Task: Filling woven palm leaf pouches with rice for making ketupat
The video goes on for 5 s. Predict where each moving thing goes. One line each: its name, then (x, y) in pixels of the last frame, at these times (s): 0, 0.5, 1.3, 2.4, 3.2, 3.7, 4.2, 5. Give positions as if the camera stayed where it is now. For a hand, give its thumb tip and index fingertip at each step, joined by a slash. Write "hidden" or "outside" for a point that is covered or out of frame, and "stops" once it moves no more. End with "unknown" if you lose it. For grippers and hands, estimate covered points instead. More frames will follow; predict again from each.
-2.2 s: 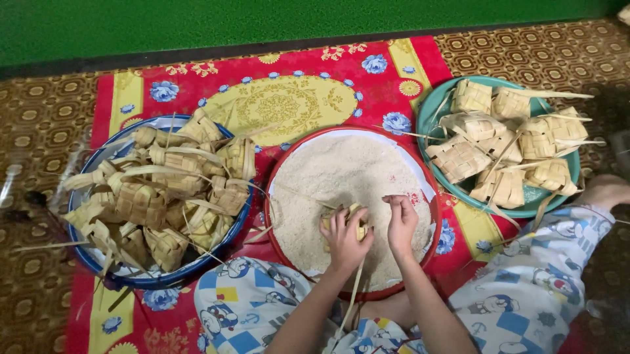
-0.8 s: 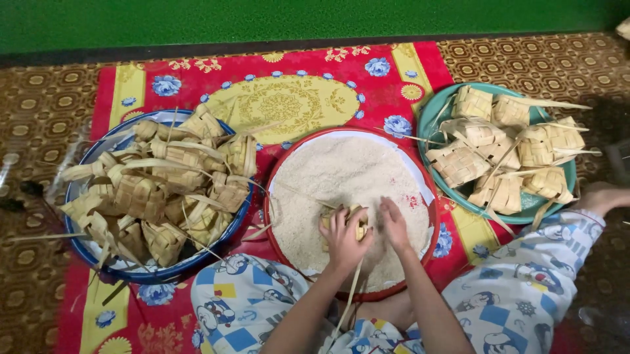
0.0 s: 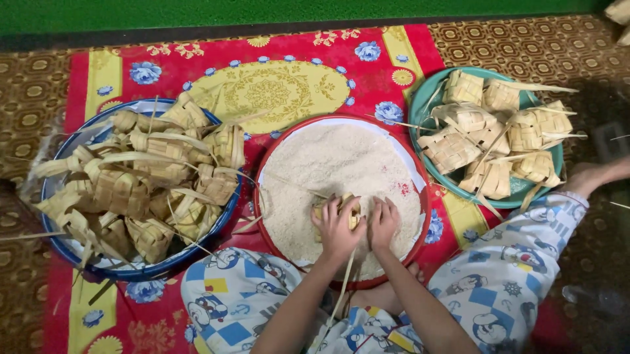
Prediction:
right hand: (378, 204)/(376, 198) (399, 199)/(387, 199) (372, 200)/(369, 198) (375, 200)/(374, 191) (391, 182)/(385, 194) (365, 202)/(367, 196) (395, 192)/(388, 194) (373, 201)/(367, 196)

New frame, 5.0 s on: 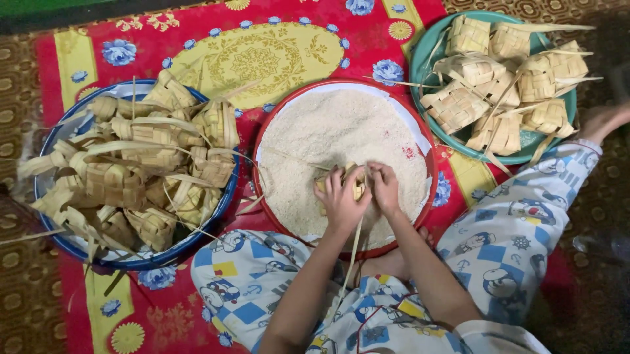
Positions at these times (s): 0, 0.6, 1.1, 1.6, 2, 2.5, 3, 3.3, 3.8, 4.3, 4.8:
right hand: (374, 167)/(368, 162) (393, 148)/(387, 152) (389, 156)/(380, 152) (397, 167)/(384, 163) (401, 143)/(394, 150) (383, 165)/(385, 164) (379, 165)/(378, 169) (391, 148)/(383, 152) (396, 151)/(386, 150) (395, 164)/(390, 169) (395, 149)/(386, 158)

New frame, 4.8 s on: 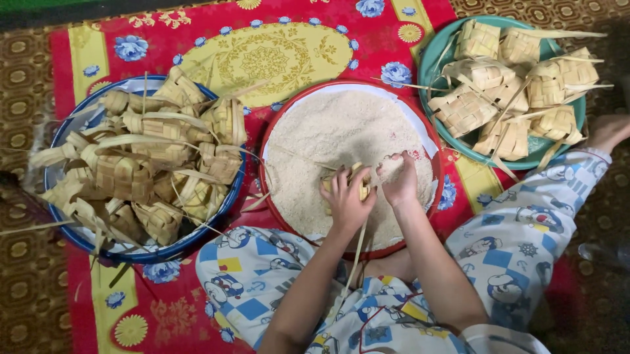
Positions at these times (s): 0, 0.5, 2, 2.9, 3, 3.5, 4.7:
right hand: (402, 153)/(392, 161) (385, 170)/(379, 168) (393, 162)/(382, 164) (380, 175)/(376, 179) (385, 171)/(378, 177) (389, 146)/(379, 156) (373, 188)/(377, 177)

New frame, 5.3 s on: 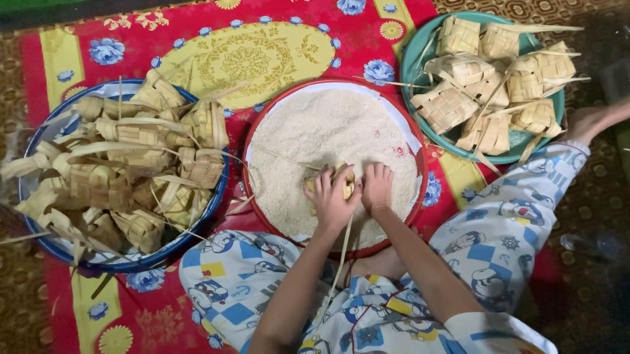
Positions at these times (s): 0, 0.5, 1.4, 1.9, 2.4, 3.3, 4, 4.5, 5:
right hand: (358, 182)/(366, 173) (359, 177)/(361, 150) (367, 177)/(367, 160) (374, 166)/(374, 163) (367, 168)/(377, 167) (365, 176)/(370, 171) (366, 176)/(372, 171) (360, 173)/(369, 161) (375, 167)/(371, 161)

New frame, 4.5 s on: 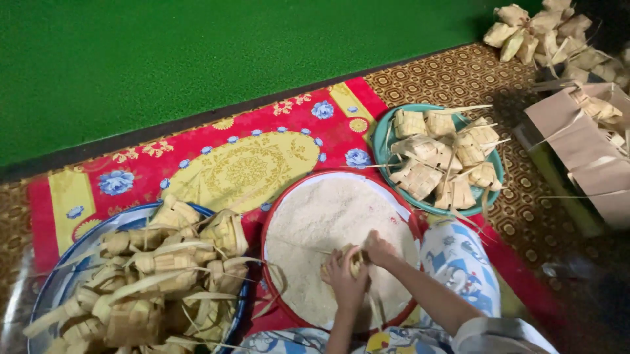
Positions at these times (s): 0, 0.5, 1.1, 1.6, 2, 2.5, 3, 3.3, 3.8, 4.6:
left hand: (365, 266)/(360, 250) (364, 265)/(361, 250) (376, 275)/(366, 253) (372, 271)/(363, 250) (372, 272)/(364, 250) (373, 269)/(365, 247) (374, 267)/(365, 246) (375, 267)/(366, 247) stops
right hand: (367, 247)/(373, 236) (382, 244)/(377, 237) (382, 242)/(371, 243) (389, 232)/(384, 240) (371, 228)/(363, 223) (385, 225)/(376, 227) (391, 229)/(384, 238) (371, 236)/(365, 232) (390, 229)/(387, 234) (376, 239)/(365, 241)

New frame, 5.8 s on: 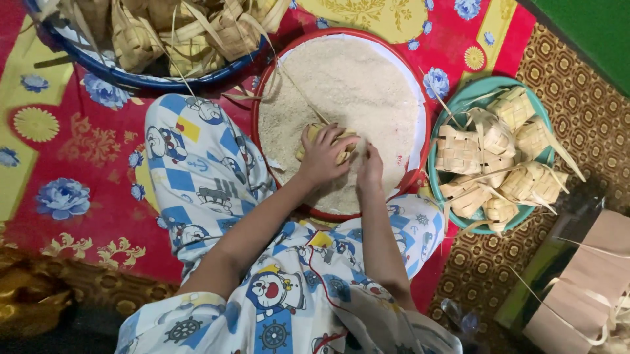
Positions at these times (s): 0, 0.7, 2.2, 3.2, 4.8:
left hand: (350, 160)/(358, 137) (348, 161)/(357, 137) (349, 161)/(358, 138) (349, 161)/(358, 136) outside
right hand: (369, 144)/(365, 139) (402, 133)/(394, 141) (388, 144)/(382, 137) (359, 153)/(362, 147) (370, 141)/(367, 139)

